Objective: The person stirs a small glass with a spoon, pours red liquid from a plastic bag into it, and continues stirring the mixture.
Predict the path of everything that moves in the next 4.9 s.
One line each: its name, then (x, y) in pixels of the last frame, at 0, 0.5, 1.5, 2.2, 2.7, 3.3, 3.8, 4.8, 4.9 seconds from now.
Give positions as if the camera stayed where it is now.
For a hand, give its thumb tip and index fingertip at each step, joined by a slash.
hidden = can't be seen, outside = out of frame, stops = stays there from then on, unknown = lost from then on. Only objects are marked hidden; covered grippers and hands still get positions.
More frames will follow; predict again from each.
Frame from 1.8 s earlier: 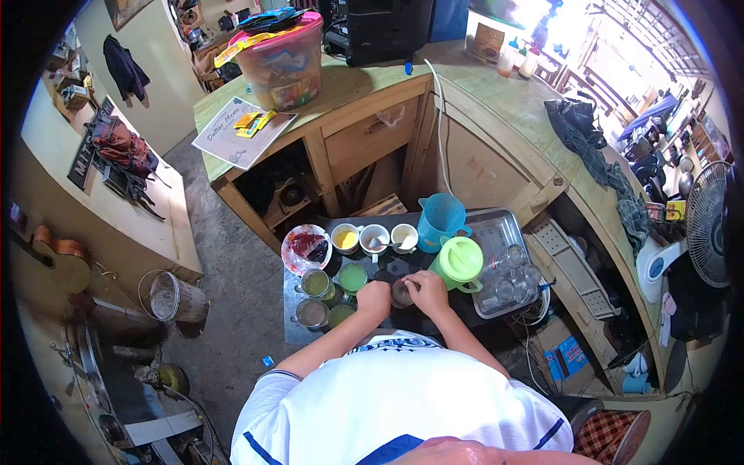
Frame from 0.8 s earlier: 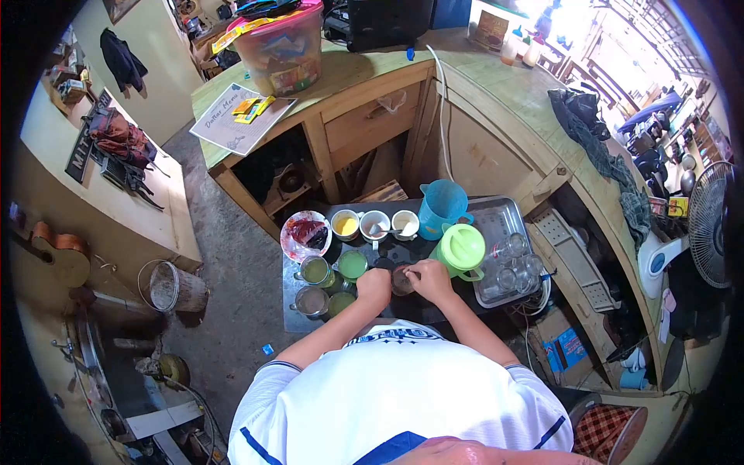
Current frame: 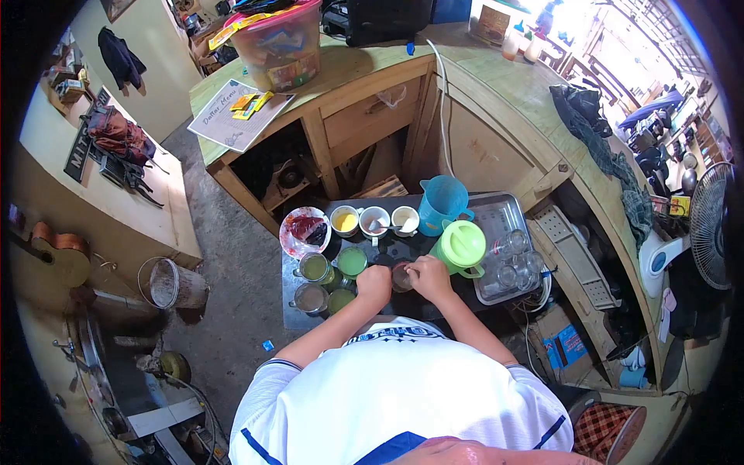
green lidded pitcher: (460, 248) (460, 248) (460, 248) (458, 248) (454, 253) (449, 281) (444, 294) stops
left hand: (381, 279)/(382, 280) (381, 280)/(382, 281) (398, 279)/(406, 261) (411, 275)/(414, 267) (404, 278)/(404, 275) (397, 280)/(397, 275) (396, 278)/(393, 276) stops
right hand: (409, 269)/(410, 266) (408, 270)/(409, 270) (413, 270)/(412, 267) (453, 263)/(479, 244) (457, 256)/(466, 255) (453, 284)/(458, 271) (438, 294)/(450, 278) (432, 293)/(451, 278) (432, 293)/(451, 279)

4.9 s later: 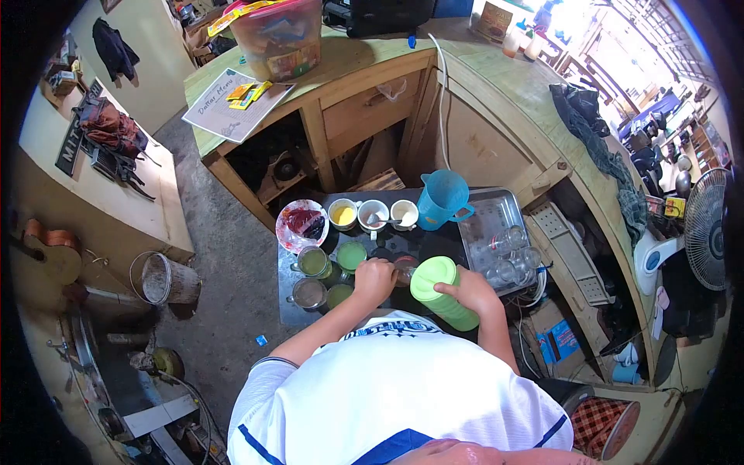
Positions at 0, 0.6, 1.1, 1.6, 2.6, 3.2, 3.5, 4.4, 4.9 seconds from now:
green lidded pitcher: (444, 291) (443, 290) (444, 286) (456, 261) (448, 277) (454, 268) (449, 251) (448, 237) (448, 237)
left hand: (396, 272)/(389, 272) (395, 272)/(389, 273) (396, 272)/(389, 271) (396, 270)/(390, 271) (395, 270)/(389, 271) (400, 270)/(399, 266) (406, 271)/(407, 266) (401, 283)/(398, 257) (388, 278)/(386, 277)
right hand: (435, 288)/(452, 273) (435, 287)/(451, 272) (447, 279)/(455, 268) (475, 260)/(474, 249) (450, 275)/(458, 252) (468, 285)/(487, 264) (456, 270)/(480, 252) (414, 274)/(413, 269) (408, 269)/(408, 266)

